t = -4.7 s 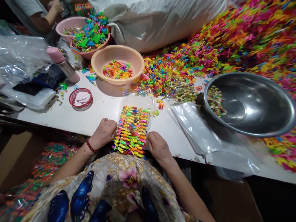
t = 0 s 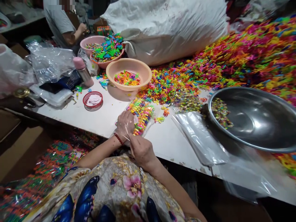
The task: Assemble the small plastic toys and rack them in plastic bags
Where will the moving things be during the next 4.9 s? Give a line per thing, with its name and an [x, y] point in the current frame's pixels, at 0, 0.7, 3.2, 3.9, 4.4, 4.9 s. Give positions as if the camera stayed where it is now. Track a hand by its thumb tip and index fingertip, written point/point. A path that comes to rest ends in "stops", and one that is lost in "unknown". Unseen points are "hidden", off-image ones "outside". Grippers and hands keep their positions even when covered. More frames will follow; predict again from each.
clear bag of colorful toys: [139, 117] [137, 116] hidden [57, 128] hidden hidden
small white paper label: [133, 134] [133, 119] hidden hidden hidden hidden
left hand: [133, 118]/[135, 117] [115, 128]/[118, 124] unknown
right hand: [132, 140]/[127, 135] [134, 139]/[129, 138] [110, 140]/[103, 133] [112, 139]/[103, 133] [108, 138]/[102, 133] [143, 122]/[143, 118]

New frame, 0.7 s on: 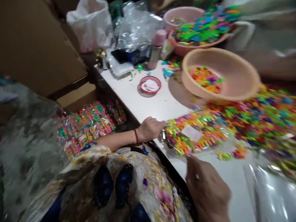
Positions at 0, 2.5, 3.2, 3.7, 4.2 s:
clear bag of colorful toys: [197, 133] hidden [106, 94] hidden hidden
right hand: [187, 160]/[180, 154] [144, 133]/[142, 122] [146, 133]/[142, 122] [144, 130]/[141, 122] [197, 142]/[199, 137]

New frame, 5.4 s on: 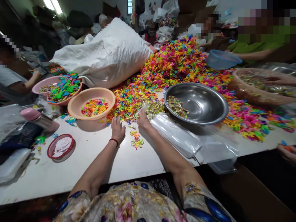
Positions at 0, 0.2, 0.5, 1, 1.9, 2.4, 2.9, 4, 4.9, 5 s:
orange toy bicycle with blue wheel: hidden hidden hidden [113, 128] [116, 141] [119, 156] [119, 158] [126, 158] stops
small yellowish toy stick: hidden hidden hidden hidden [130, 149] [128, 158] [130, 162] [131, 165] [133, 167] [132, 168]
left hand: [124, 126]/[120, 117] [124, 122]/[121, 113] [123, 123]/[123, 116] [116, 136]/[114, 132] [110, 150]/[109, 146] [123, 158]/[122, 158] [117, 151]/[116, 155] [121, 154]/[120, 161] stops
right hand: [139, 119]/[135, 116] [132, 121]/[128, 115] [131, 126]/[129, 122] [134, 125]/[131, 124] [126, 149]/[127, 149] [122, 161]/[122, 158] [126, 165]/[124, 161] [127, 165]/[127, 162] [128, 167]/[128, 163] [128, 168]/[127, 164]

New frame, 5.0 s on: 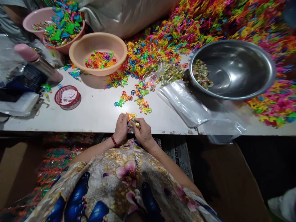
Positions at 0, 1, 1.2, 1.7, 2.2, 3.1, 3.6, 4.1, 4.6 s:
orange toy bicycle with blue wheel: [131, 118] [164, 106] stops
green toy bicycle: [119, 102] [119, 102] [119, 102] [119, 102] [124, 101] [132, 109] [126, 113] [130, 115] [131, 116]
small red toy wheel: hidden [136, 117] [129, 111] [114, 91] hidden hidden hidden hidden hidden
small yellowish toy stick: [137, 124] [163, 119] [149, 123] [145, 125] [147, 122] [139, 112] [134, 115] hidden hidden
left hand: [128, 112]/[127, 119] [135, 123]/[135, 119] [126, 116]/[128, 114] [112, 94]/[111, 97] [129, 105]/[124, 98] [129, 110]/[129, 110] [125, 107]/[124, 111] [128, 109]/[128, 112] [128, 111]/[127, 113]
right hand: [133, 123]/[132, 121] [159, 116]/[159, 112] [145, 121]/[143, 119] [143, 122]/[141, 120] [143, 122]/[143, 118] [133, 112]/[133, 110] [133, 116]/[131, 110] [132, 116]/[131, 117] [132, 118]/[130, 119]

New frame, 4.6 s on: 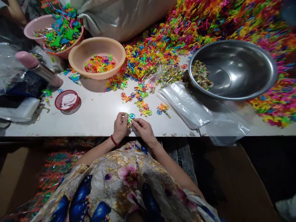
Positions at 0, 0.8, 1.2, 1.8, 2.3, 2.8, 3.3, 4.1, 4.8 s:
green toy bicycle: [130, 120] [162, 111] stops
yellow-green toy bicycle: [146, 112] [145, 111] [133, 108] [127, 113] [129, 114] [131, 119] [133, 122] [132, 122] [150, 115]
left hand: [127, 114]/[127, 117] [147, 119]/[150, 111] [136, 111]/[136, 109] [129, 111]/[128, 111] [134, 117]/[131, 114] [131, 117]/[133, 116] [134, 114]/[130, 117] [132, 114]/[130, 117] [129, 98]/[126, 97]
right hand: [132, 122]/[130, 122] [166, 113]/[168, 109] [152, 90]/[150, 88] [147, 91]/[145, 91] [143, 117]/[146, 118] [137, 120]/[137, 120] [137, 120]/[135, 119] [135, 123]/[132, 122] [154, 118]/[154, 113]

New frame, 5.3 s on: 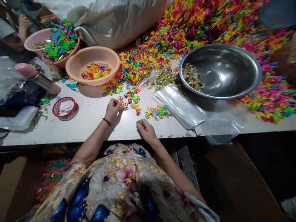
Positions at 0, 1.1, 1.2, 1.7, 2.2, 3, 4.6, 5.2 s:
orange toy bicycle with red wheel: [123, 103] [128, 118] [129, 120] [129, 122] [132, 123] [134, 122] [152, 113] [152, 113]
orange and yellow toy bicycle: [136, 109] [136, 109] [136, 109] [136, 109] [136, 109] [136, 109] [136, 109] [129, 126]
left hand: [122, 102]/[119, 102] [131, 117]/[129, 113] [130, 117]/[129, 115] [130, 117]/[127, 118] [131, 117]/[130, 118] [130, 113]/[132, 116] [130, 118]/[130, 117] [134, 127]/[132, 125]
right hand: [137, 123]/[136, 124] [135, 126]/[137, 126] [135, 126]/[137, 126] [136, 123]/[135, 122] [135, 124]/[134, 126] [136, 126]/[133, 124] [138, 119]/[136, 116] unknown

